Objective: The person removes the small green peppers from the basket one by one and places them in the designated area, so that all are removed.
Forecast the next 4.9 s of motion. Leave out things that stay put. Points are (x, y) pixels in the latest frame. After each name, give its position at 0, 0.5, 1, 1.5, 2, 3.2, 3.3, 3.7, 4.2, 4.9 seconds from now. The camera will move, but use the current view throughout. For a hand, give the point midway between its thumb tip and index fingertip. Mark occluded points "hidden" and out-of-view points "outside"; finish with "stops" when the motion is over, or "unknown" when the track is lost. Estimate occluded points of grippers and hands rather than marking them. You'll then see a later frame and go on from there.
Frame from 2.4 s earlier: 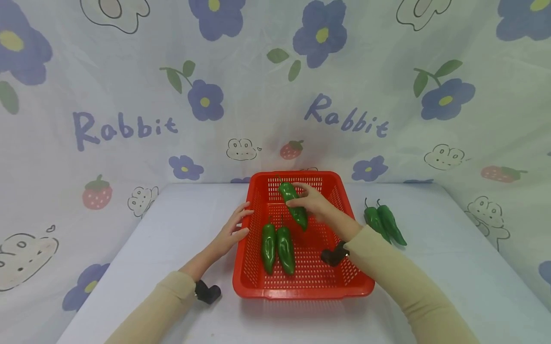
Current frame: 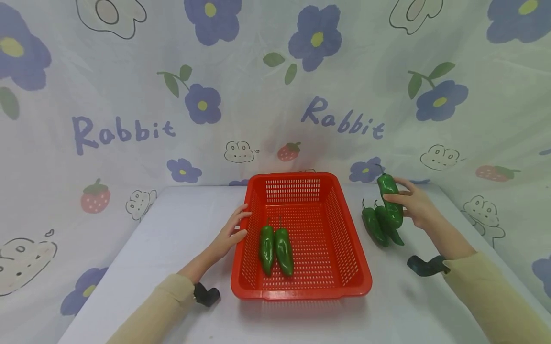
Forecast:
green pepper: (392, 200) (400, 205) (404, 211) (404, 218) (402, 222) (400, 226) stops
right hand: (382, 187) (392, 192) (397, 199) (397, 208) (397, 213) (395, 216) unknown

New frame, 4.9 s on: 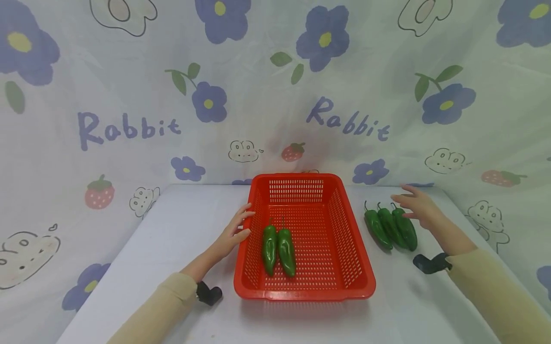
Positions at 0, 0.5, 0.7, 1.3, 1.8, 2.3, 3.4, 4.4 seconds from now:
right hand: (391, 191) (377, 182) (370, 178) (350, 174) (324, 178) (303, 184) (278, 214) (273, 232)

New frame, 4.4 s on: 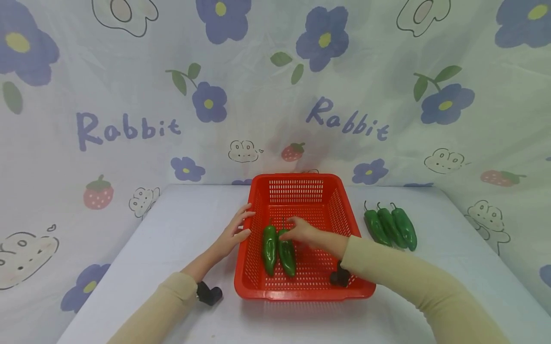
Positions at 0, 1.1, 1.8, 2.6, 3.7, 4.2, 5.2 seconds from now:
green pepper: (287, 252) (286, 252) (285, 252) (286, 246) (302, 215) (318, 213) (370, 202)
right hand: (273, 232) (271, 241) (273, 241) (274, 234) (291, 200) (307, 196) (361, 186)

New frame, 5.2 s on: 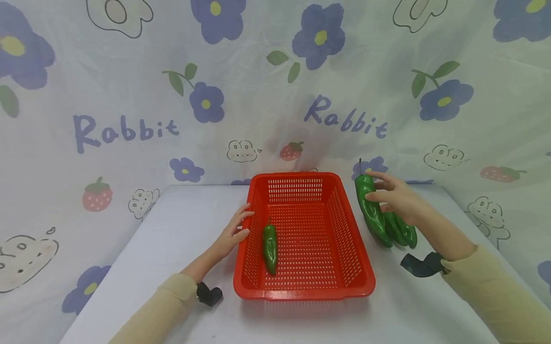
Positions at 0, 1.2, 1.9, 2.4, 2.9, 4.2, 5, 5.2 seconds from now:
green pepper: (368, 201) (412, 204) (425, 208) (428, 213) (426, 217) (420, 226) stops
right hand: (359, 184) (406, 184) (417, 191) (422, 196) (420, 200) (415, 215) (418, 211) (421, 209)

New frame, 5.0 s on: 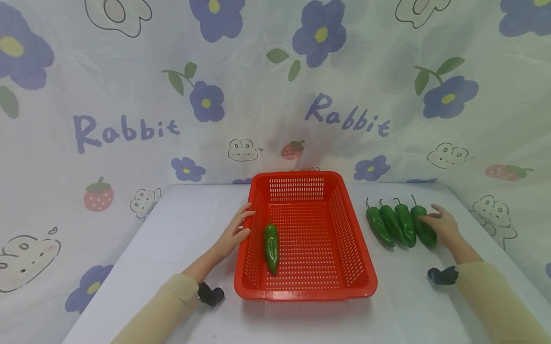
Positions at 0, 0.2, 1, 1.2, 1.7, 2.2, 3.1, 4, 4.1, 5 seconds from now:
right hand: (422, 211) (424, 208) (419, 191) (412, 187) (394, 176) (364, 175) (313, 183) (286, 198) (283, 200) (268, 216)

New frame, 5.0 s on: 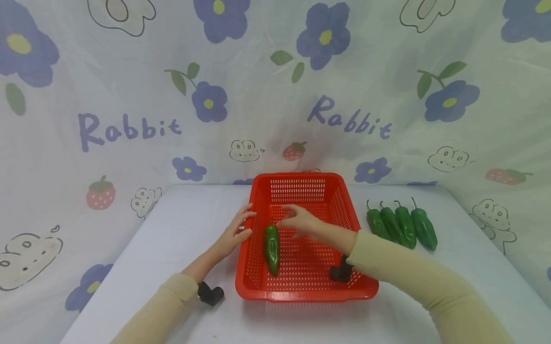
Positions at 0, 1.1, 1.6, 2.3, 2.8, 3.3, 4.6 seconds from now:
green pepper: (272, 249) (272, 249) (272, 249) (271, 249) (270, 247) (270, 243) (282, 220)
right hand: (270, 217) (263, 229) (260, 235) (258, 236) (256, 234) (257, 229) (271, 202)

